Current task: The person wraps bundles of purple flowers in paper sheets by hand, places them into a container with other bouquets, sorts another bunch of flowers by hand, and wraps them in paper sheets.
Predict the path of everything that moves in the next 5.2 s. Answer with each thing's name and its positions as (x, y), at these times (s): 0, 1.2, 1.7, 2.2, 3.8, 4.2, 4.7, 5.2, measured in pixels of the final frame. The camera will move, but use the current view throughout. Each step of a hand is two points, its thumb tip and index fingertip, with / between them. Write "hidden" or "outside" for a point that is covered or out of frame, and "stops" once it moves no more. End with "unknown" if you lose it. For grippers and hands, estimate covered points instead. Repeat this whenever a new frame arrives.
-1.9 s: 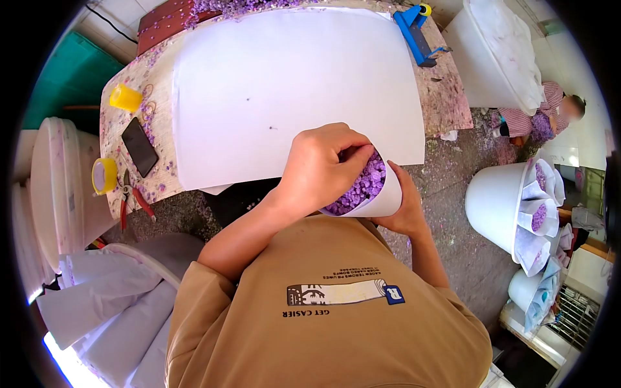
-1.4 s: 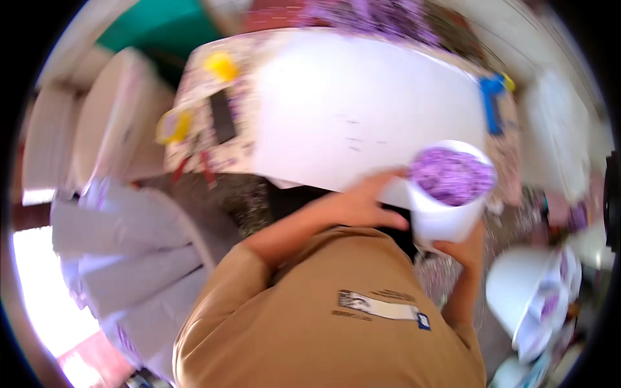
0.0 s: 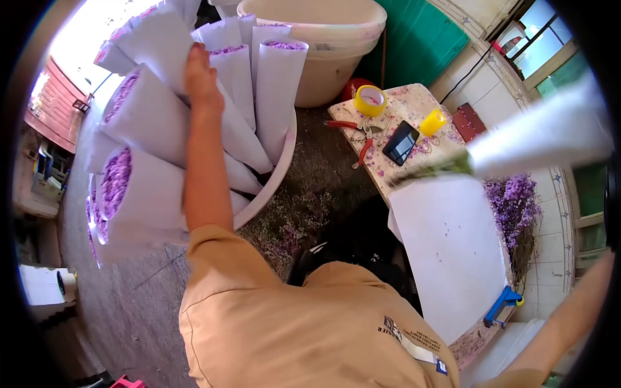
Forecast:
purple bouquet rolled in white paper: (539, 134) (253, 22) (264, 18) stops
left hand: (193, 48)/(198, 46) (283, 89)/(247, 65) (418, 224)/(439, 207) (430, 288)/(451, 278) (456, 347)/(453, 342) outside outside outside

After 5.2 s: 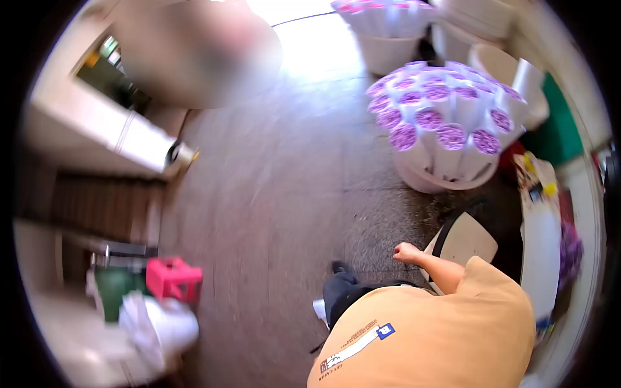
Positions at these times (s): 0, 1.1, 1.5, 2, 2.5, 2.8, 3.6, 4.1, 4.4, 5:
white tub of wrapped purple bouquets: (446, 126) (446, 126) (446, 126) (446, 126) (452, 121) (447, 122) (446, 85) (449, 98) (451, 88) (447, 86)
left hand: (328, 341)/(329, 340) (254, 131)/(256, 133) (290, 82)/(293, 85) (368, 60)/(368, 63) (428, 85)/(429, 85) (432, 95)/(432, 95) (460, 56)/(460, 65) (404, 64)/(403, 74) (416, 60)/(417, 70) (401, 60)/(402, 68)
right hand: (397, 257)/(397, 256) (377, 135)/(371, 137) (398, 142)/(396, 139) (405, 156)/(407, 154) (379, 144)/(378, 146) (374, 136)/(372, 139) (392, 93)/(393, 95) (384, 114)/(388, 117) (404, 103)/(407, 102) (407, 130)/(404, 129)

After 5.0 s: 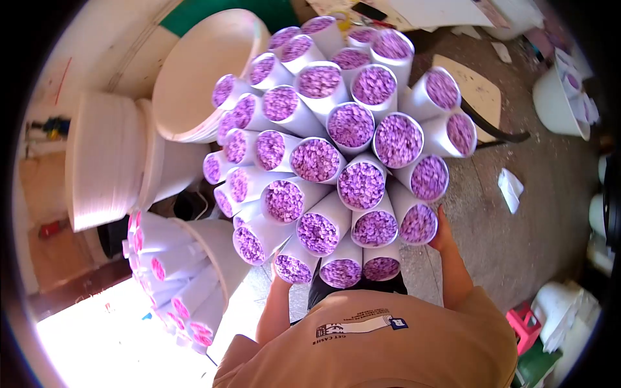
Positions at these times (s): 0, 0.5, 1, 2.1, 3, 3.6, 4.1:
purple bouquet rolled in white paper: (392, 54) (392, 54) (392, 54) (345, 46) hidden hidden hidden
white tub of wrapped purple bouquets: (340, 160) (339, 167) (347, 145) (337, 141) (340, 154) (340, 161) (332, 151)
left hand: (285, 249)/(295, 240) (312, 270)/(320, 263) (365, 273)/(357, 267) (343, 271)/(356, 257) (347, 273)/(347, 260) (394, 237)/(397, 222) (386, 221)/(394, 214)
right hand: (439, 207)/(420, 208) (414, 211)/(402, 211) (435, 90)/(427, 90) (359, 86)/(350, 84) (412, 80)/(400, 77) (439, 116)/(431, 121) (424, 115)/(416, 121)

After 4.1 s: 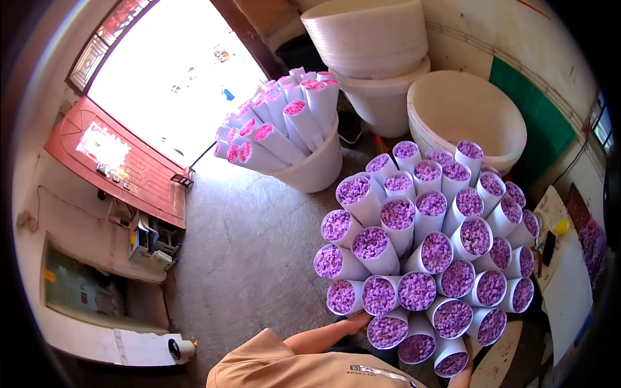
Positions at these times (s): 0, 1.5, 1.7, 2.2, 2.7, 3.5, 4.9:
white tub of wrapped purple bouquets: (432, 252) (431, 255) (430, 254) (444, 248) stops
chair with cream seat and black frame: (497, 357) (497, 357) (497, 357) (497, 357) (497, 357) (497, 357) (495, 373)
left hand: (380, 309)/(384, 315) (313, 334)/(314, 330) (323, 324)/(324, 318) (311, 325)/(315, 319) (284, 331)/(289, 329) (344, 374)/(351, 369) outside
right hand: (472, 322)/(466, 317) (503, 296)/(504, 284) (503, 300)/(503, 290) (428, 364)/(421, 368) (374, 387)/outside outside outside

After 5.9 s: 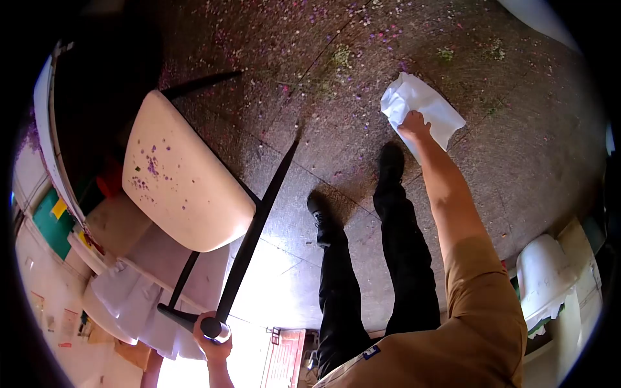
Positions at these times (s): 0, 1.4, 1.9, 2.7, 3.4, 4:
chair with cream seat and black frame: (189, 179) (165, 194) (150, 181) (93, 159) (198, 148) (198, 148)
crumpled white paper wrapper: (422, 110) (486, 196) (504, 49) hidden hidden hidden
left hand: (227, 327)/(214, 317) (225, 334)/(221, 315) (205, 334)/(203, 313) unknown
right hand: (404, 126)/(411, 118) (539, 265)/(539, 242) unknown

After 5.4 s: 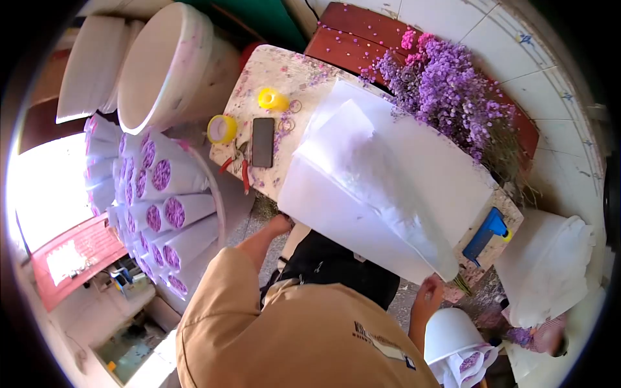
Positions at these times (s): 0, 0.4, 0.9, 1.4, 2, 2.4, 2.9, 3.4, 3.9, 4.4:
chair with cream seat and black frame: (294, 242) (311, 236) (334, 228) (357, 219) (351, 231) stops
bunch of purple flowers: (383, 189) (383, 189) (383, 189) (383, 189) (383, 189) (383, 189) (393, 181) (400, 141) (335, 171) (346, 181)
translucent white flower sleeve: (374, 184) (374, 184) (374, 184) (374, 184) (374, 184) (374, 184) (392, 183) (418, 232) (387, 251) (411, 259)
left hand: (294, 228)/(292, 223) (301, 211)/(298, 205) (297, 200)/(294, 196) (281, 228)/(284, 223) (278, 138)/(264, 128) (300, 166)/(291, 152) (400, 249)/(395, 251) (385, 324)/(386, 318) (379, 205)/(375, 187) (376, 205)/(374, 189)
right hand: (423, 285)/(432, 276) (384, 273)/(387, 271) (397, 249)/(397, 246) (397, 255)/(397, 249) (385, 264)/(386, 259) (437, 296)/(444, 293) (407, 302)/(418, 297) (415, 304)/(420, 299) (447, 294)/(459, 294) (459, 286)/(462, 288)

